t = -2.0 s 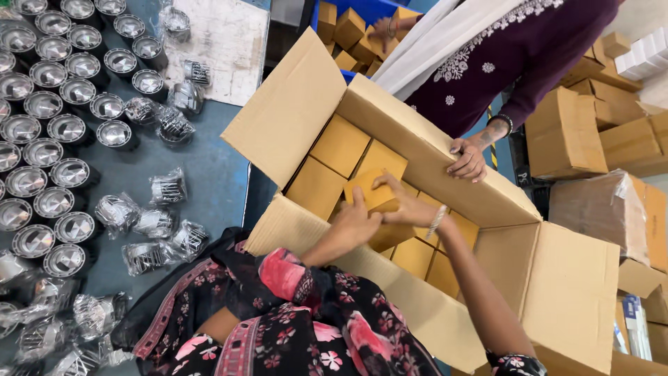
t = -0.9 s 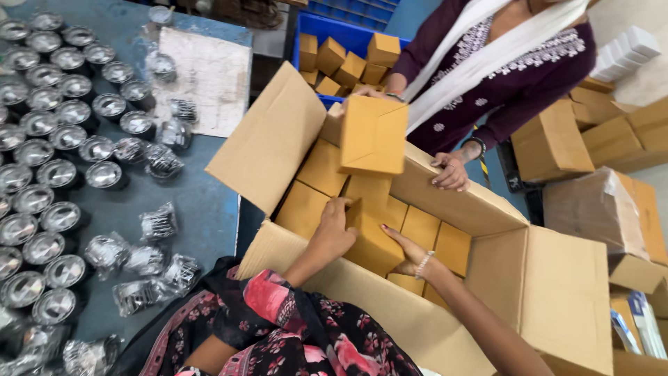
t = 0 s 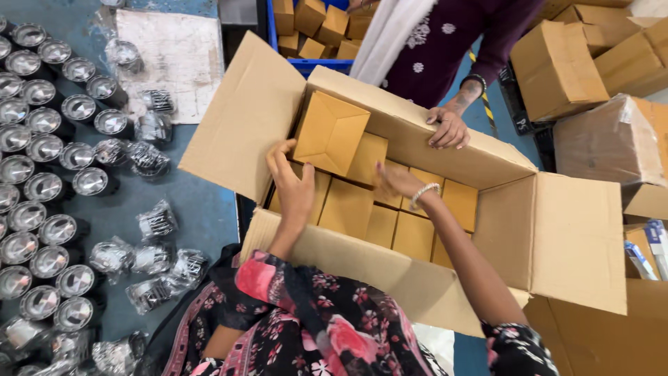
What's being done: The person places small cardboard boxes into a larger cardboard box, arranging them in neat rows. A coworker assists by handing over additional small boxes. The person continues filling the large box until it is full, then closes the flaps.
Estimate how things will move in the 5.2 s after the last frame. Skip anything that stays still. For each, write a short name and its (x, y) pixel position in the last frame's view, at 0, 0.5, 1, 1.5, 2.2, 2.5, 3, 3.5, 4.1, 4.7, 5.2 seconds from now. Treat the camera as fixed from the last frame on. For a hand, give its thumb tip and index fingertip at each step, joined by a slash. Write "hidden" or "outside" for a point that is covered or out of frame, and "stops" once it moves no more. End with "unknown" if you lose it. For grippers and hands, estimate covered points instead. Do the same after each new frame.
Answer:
small yellow-brown cardboard box: (331, 133) (354, 153) (412, 210) (393, 175) (397, 169) stops
small yellow-brown cardboard box: hidden hidden outside outside (324, 147) (305, 170) (289, 181) (395, 164) (388, 208) (390, 214) (390, 214)
small yellow-brown cardboard box: hidden hidden hidden hidden hidden hidden hidden hidden (347, 19) (326, 142) (359, 162)
left hand: (308, 168)/(294, 149) (295, 144)/(307, 144) (392, 197)/(368, 162) (387, 211)/(386, 201) (390, 233)/(389, 225) (392, 230)/(388, 222) (391, 235)/(382, 233) (398, 244)/(395, 240) (398, 248)/(402, 244) (383, 229)/(385, 227) (369, 199)/(328, 162)
right hand: (375, 165)/(372, 183) (392, 132)/(380, 122) (438, 196)/(420, 191) (403, 151)/(420, 147) (338, 125)/(342, 125) (323, 147)/(323, 149) (321, 163)/(330, 158) (428, 135)/(422, 129) (405, 231)/(401, 222) (349, 140)/(365, 124) (374, 149)/(388, 129)

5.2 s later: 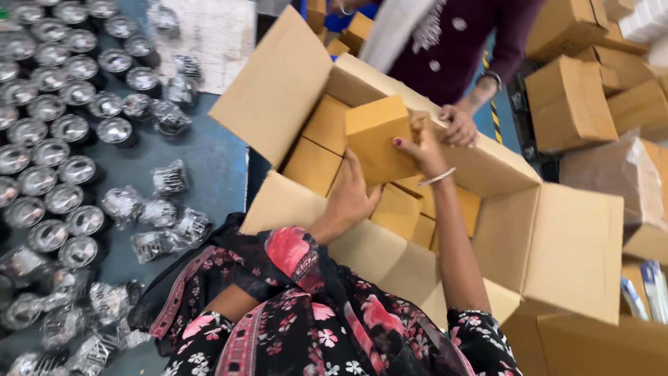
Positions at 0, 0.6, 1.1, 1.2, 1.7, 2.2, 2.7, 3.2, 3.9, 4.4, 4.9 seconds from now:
small yellow-brown cardboard box: (381, 140) (449, 186) stops
small yellow-brown cardboard box: hidden hidden hidden hidden outside outside (346, 129) (340, 131) (461, 230) (434, 224) (444, 228)
left hand: (382, 185)/(347, 145) (401, 216)/(396, 214) (399, 218)/(391, 218) (398, 220)/(390, 219) (400, 221)/(393, 221) (399, 225)/(396, 220) (391, 236)/(383, 230) (393, 230)/(384, 227) (397, 220)/(387, 222) (397, 220)/(386, 222) (399, 213)/(402, 200)
right hand: (392, 138)/(408, 121) (457, 179)/(464, 180) (443, 207)/(470, 203) (443, 209)/(451, 212) (438, 205)/(436, 213) (436, 151)/(442, 134) (337, 108)/(365, 83) (330, 130)/(342, 90) (484, 227)/(492, 217) (433, 244)/(456, 232) (462, 159)/(461, 151)

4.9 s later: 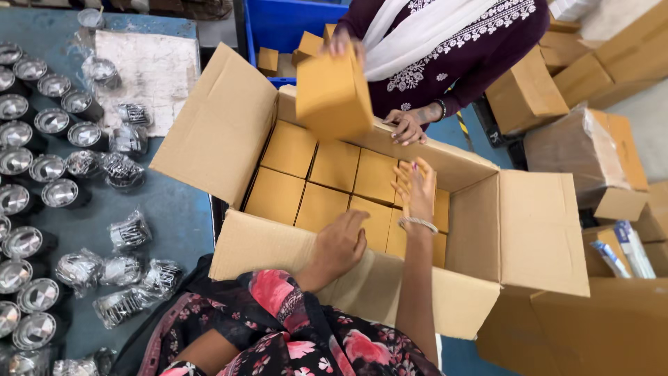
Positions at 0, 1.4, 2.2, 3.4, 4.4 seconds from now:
small yellow-brown cardboard box: (334, 94) (325, 153) (328, 156) (315, 150) (474, 194)
left hand: (363, 232)/(365, 218) (339, 194)/(319, 156) (337, 197)/(319, 156) (340, 192)/(313, 160) (362, 268)/(378, 242)
right hand: (416, 167)/(415, 159) (359, 144)/(363, 149) (359, 145)/(361, 148) (345, 151)/(342, 153) (473, 197)/(487, 185)

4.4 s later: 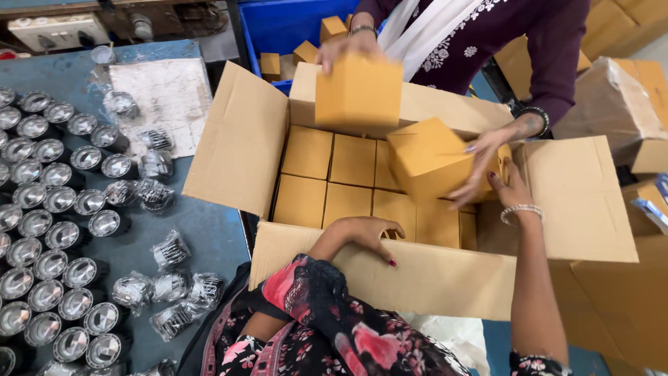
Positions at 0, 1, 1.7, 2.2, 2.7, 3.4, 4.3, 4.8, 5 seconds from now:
small yellow-brown cardboard box: (495, 172) (476, 173) stops
small yellow-brown cardboard box: (430, 159) (408, 179) (409, 189) (487, 201) (489, 214) (476, 226) stops
small yellow-brown cardboard box: (358, 94) (358, 94) (358, 94) (358, 94) (358, 94) (358, 94) (307, 138) stops
left hand: (389, 266)/(401, 236) (401, 239)/(383, 189) (393, 231)/(380, 225) (403, 248)/(399, 235) (400, 254)/(398, 239) (410, 259)/(382, 246) (413, 255)/(391, 240) (410, 254)/(387, 239) (409, 250)/(386, 237)
right hand: (494, 175)/(508, 161) (436, 160)/(429, 161) (413, 190)/(420, 162) (475, 201)/(510, 191) (468, 208)/(504, 191) (386, 215)/(385, 168) (312, 168)/(315, 117) (315, 171)/(304, 132) (313, 169)/(300, 137)

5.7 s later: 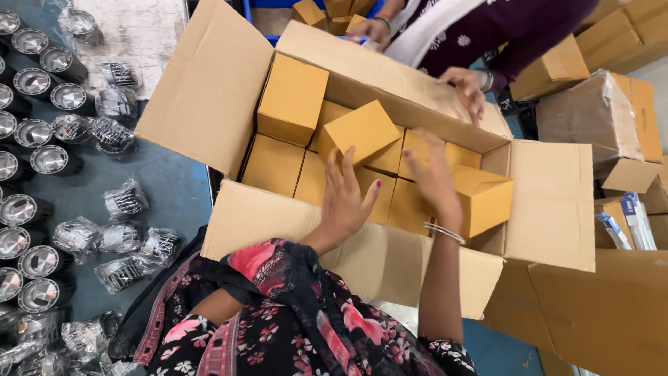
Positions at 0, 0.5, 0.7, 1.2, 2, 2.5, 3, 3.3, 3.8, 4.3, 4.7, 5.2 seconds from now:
small yellow-brown cardboard box: (358, 136) (369, 137) (359, 128) (308, 147) (277, 155) stops
small yellow-brown cardboard box: (480, 201) (480, 201) (480, 201) (480, 201) (480, 201) (467, 205) (448, 203) (418, 145) (351, 121) (354, 113) stops
small yellow-brown cardboard box: hidden hidden hidden hidden hidden hidden hidden hidden outside outside (476, 152) (485, 169)
left hand: (377, 183)/(350, 147) (365, 176)/(333, 138) (337, 178)/(317, 147) (297, 199)/(307, 181) (207, 302)/(204, 296) (273, 223)/(270, 190) (313, 208)/(317, 190) (316, 201)/(323, 194) (315, 198)/(322, 194) (316, 195)/(323, 192) (321, 197)/(325, 193) (321, 197)/(322, 187)
right hand: (404, 150)/(418, 130) (390, 150)/(382, 105) (394, 136)/(380, 93) (346, 131)/(333, 136) (298, 188)/(311, 167) (470, 191)/(507, 170) (445, 212)/(488, 179) (473, 159)/(422, 150) (374, 154)/(367, 151) (506, 190)/(500, 186) (452, 173)/(514, 165) (495, 188)/(520, 164)

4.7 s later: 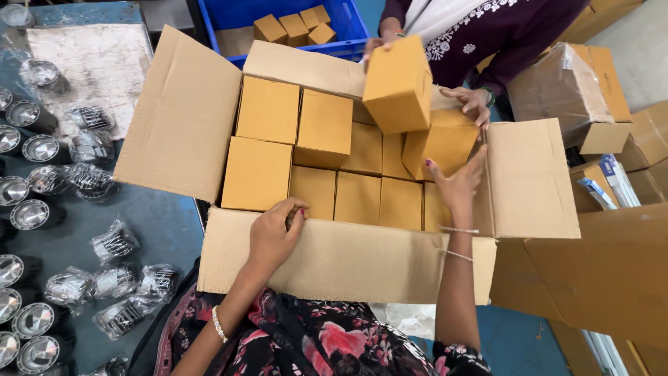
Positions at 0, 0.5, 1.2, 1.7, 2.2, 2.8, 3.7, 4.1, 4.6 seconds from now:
small yellow-brown cardboard box: (443, 144) (448, 162) (338, 186) (327, 174) (315, 185) stops
small yellow-brown cardboard box: (398, 84) (398, 84) (398, 84) (398, 84) (386, 173) (368, 133) (374, 135) stops
small yellow-brown cardboard box: hidden hidden hidden hidden hidden (300, 26) (430, 127) (385, 190) (370, 193)
left hand: (301, 212)/(305, 208) (300, 212)/(300, 202) (335, 212)/(306, 166) (312, 212)/(311, 195) (285, 211)/(281, 208) (285, 212)/(280, 206) (289, 204)/(279, 186) (296, 198)/(283, 177) (367, 127)/(340, 61)
right hand: (428, 165)/(485, 149) (466, 176)/(486, 148) (346, 208)/(353, 164) (344, 212)/(349, 193) (392, 188)/(423, 137) (371, 163)/(392, 135) (468, 107)/(464, 104) (418, 170)/(408, 170) (381, 197)/(385, 180)

